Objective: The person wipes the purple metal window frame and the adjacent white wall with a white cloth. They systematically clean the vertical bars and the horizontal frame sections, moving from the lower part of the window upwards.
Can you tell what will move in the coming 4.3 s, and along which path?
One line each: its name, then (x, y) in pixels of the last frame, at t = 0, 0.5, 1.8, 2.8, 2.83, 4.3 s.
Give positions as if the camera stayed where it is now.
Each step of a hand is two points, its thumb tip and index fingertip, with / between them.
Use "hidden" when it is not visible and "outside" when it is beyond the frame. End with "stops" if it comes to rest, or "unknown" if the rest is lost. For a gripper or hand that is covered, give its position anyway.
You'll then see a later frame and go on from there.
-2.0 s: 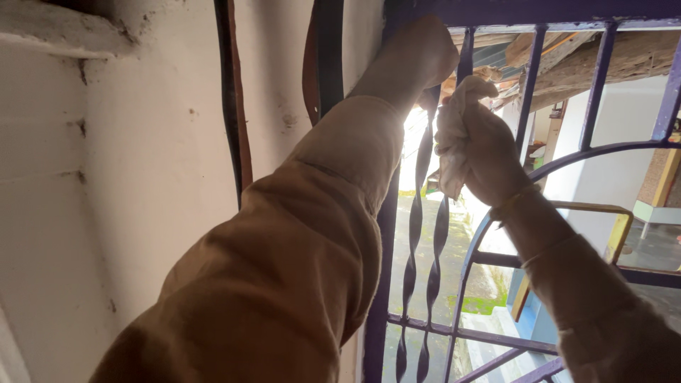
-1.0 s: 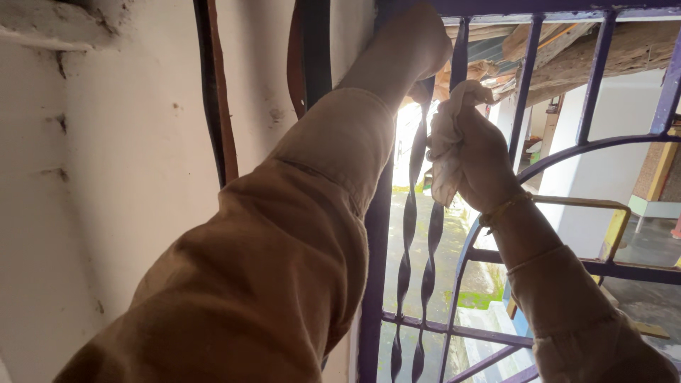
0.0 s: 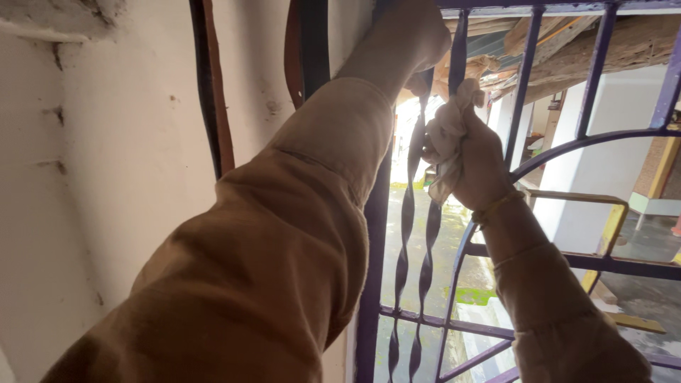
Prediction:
white cleaning cloth: (447, 136) (427, 154) (434, 134) (455, 77) (450, 84) (440, 129)
left hand: (432, 37)/(424, 45) (431, 31)/(427, 44) (437, 54)/(426, 59) (426, 76)/(418, 64) (422, 78)/(416, 62) (430, 43)/(425, 51)
right hand: (471, 93)/(455, 129) (435, 122)/(432, 144) (440, 107)/(437, 113) (469, 59)/(463, 54) (465, 64)/(453, 65) (451, 107)/(436, 123)

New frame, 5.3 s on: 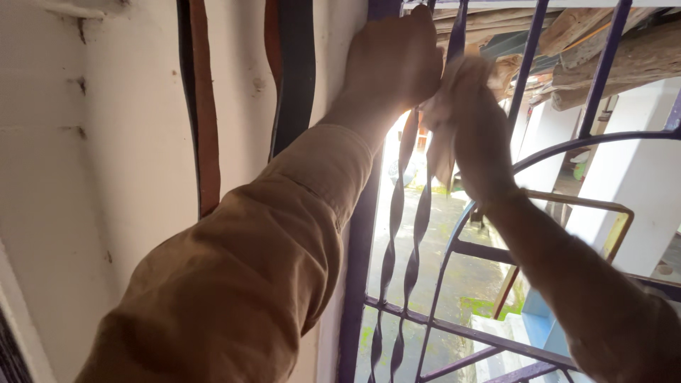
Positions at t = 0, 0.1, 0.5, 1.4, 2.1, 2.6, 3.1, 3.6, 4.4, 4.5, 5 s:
white cleaning cloth: (449, 106) (460, 57) (442, 110) (442, 89) (443, 91) (447, 100) (452, 43) (458, 58) (458, 56) (454, 55) (460, 59)
left hand: (437, 50)/(418, 33) (431, 56)/(416, 37) (431, 59)/(414, 34) (428, 59)/(412, 23) (428, 50)/(410, 27) (438, 49)/(416, 29) (429, 37)/(411, 18) (428, 41)/(409, 20) (420, 45)/(411, 30) (424, 45)/(409, 34) (437, 45)/(416, 38)
right hand: (480, 75)/(444, 93) (484, 26)/(455, 56) (457, 84)/(430, 109) (452, 68)/(431, 85) (451, 68)/(430, 80) (457, 75)/(433, 86) (459, 24)/(438, 52) (470, 36)/(465, 47) (468, 22)/(462, 58) (465, 36)/(451, 57) (466, 39)/(459, 53)

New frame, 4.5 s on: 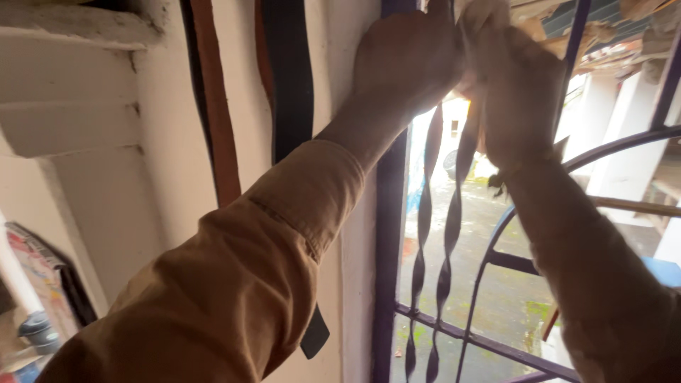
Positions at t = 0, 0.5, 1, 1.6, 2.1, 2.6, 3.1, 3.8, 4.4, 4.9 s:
white cleaning cloth: (479, 45) (487, 49) (474, 79) (480, 29) (486, 17) (473, 87) (477, 34) (478, 80) (459, 121) (446, 158)
left hand: (448, 36)/(431, 25) (461, 35)/(438, 29) (461, 29)/(436, 23) (461, 32)/(437, 23) (458, 36)/(434, 20) (455, 64)/(426, 22) (456, 41)/(430, 24) (462, 36)/(434, 20) (463, 39)/(435, 24) (459, 35)/(436, 30)
right hand: (491, 22)/(476, 47) (492, 25)/(485, 42) (483, 55)/(456, 66) (485, 22)/(462, 38) outside/(478, 3) (480, 61)/(455, 77) (476, 9)/(464, 35) (471, 67)/(455, 70) (469, 94)/(454, 107) (446, 140)/(438, 153)

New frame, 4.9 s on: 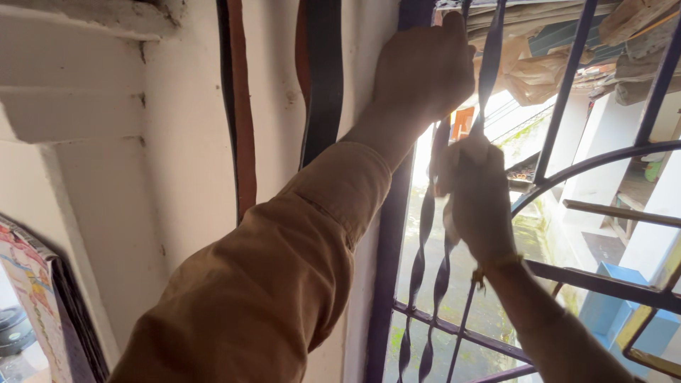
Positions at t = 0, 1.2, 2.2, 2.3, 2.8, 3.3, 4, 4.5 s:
white cleaning cloth: (458, 162) (453, 165) (460, 168) (451, 188) (459, 178) (460, 199) (445, 234) (455, 199)
left hand: (471, 49)/(450, 43) (468, 52)/(454, 44) (455, 77)/(453, 50) (454, 72)/(451, 55) (452, 72)/(445, 43) (460, 123)/(440, 118) (462, 137)/(438, 139) (462, 139)/(443, 134)
right hand: (459, 146)/(449, 157) (459, 163)/(441, 167) (464, 167)/(445, 176) (454, 195)/(440, 191) (462, 176)/(443, 183) (457, 204)/(469, 170) (455, 244)/(474, 207) (468, 205)/(449, 208)

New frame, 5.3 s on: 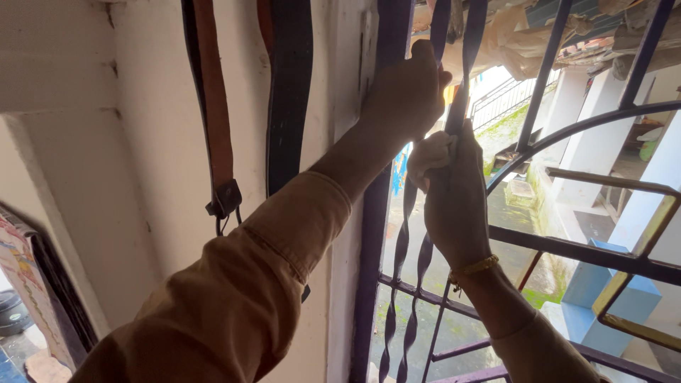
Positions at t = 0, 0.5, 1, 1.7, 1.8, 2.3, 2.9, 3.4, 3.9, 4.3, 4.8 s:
white cleaning cloth: (431, 156) (426, 210) (439, 139) (435, 140) (460, 98) (440, 139) (445, 105) (434, 154) (428, 159) (436, 136) (422, 175)
left hand: (448, 72)/(426, 65) (443, 75)/(423, 67) (446, 74)/(426, 66) (451, 76)/(430, 66) (452, 72)/(431, 66) (445, 69)/(431, 67) (444, 86)/(431, 66) (436, 76)/(426, 66) (441, 73)/(427, 69) (450, 103)/(426, 68) (438, 72)/(424, 66)
right hand: (441, 151)/(433, 141) (425, 220)/(434, 197) (442, 136)/(434, 132) (447, 133)/(442, 131) (442, 92)/(454, 85) (429, 134)/(442, 136) (434, 102)/(455, 74) (428, 156)/(435, 148) (429, 161)/(426, 157) (419, 141)/(439, 132) (420, 175)/(427, 165)

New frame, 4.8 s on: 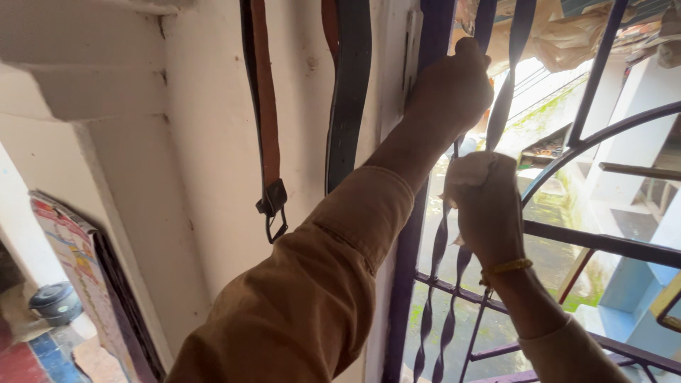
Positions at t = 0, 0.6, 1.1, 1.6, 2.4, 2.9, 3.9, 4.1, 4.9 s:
white cleaning cloth: (468, 172) (481, 159) (472, 168) (487, 144) (510, 95) (467, 181) (478, 185) (467, 202) (462, 219)
left hand: (484, 65)/(468, 60) (487, 75)/(477, 59) (486, 76)/(474, 61) (490, 78)/(476, 59) (497, 74)/(471, 64) (487, 71)/(474, 61) (476, 138)/(461, 134) stops
right hand: (465, 172)/(473, 161) (476, 164)/(487, 149) (468, 179)/(468, 167) (477, 151)/(488, 135) (483, 103)/(495, 92) (476, 195)/(469, 174) (478, 182)/(480, 176) (466, 203)/(465, 203) (464, 218)/(466, 208)

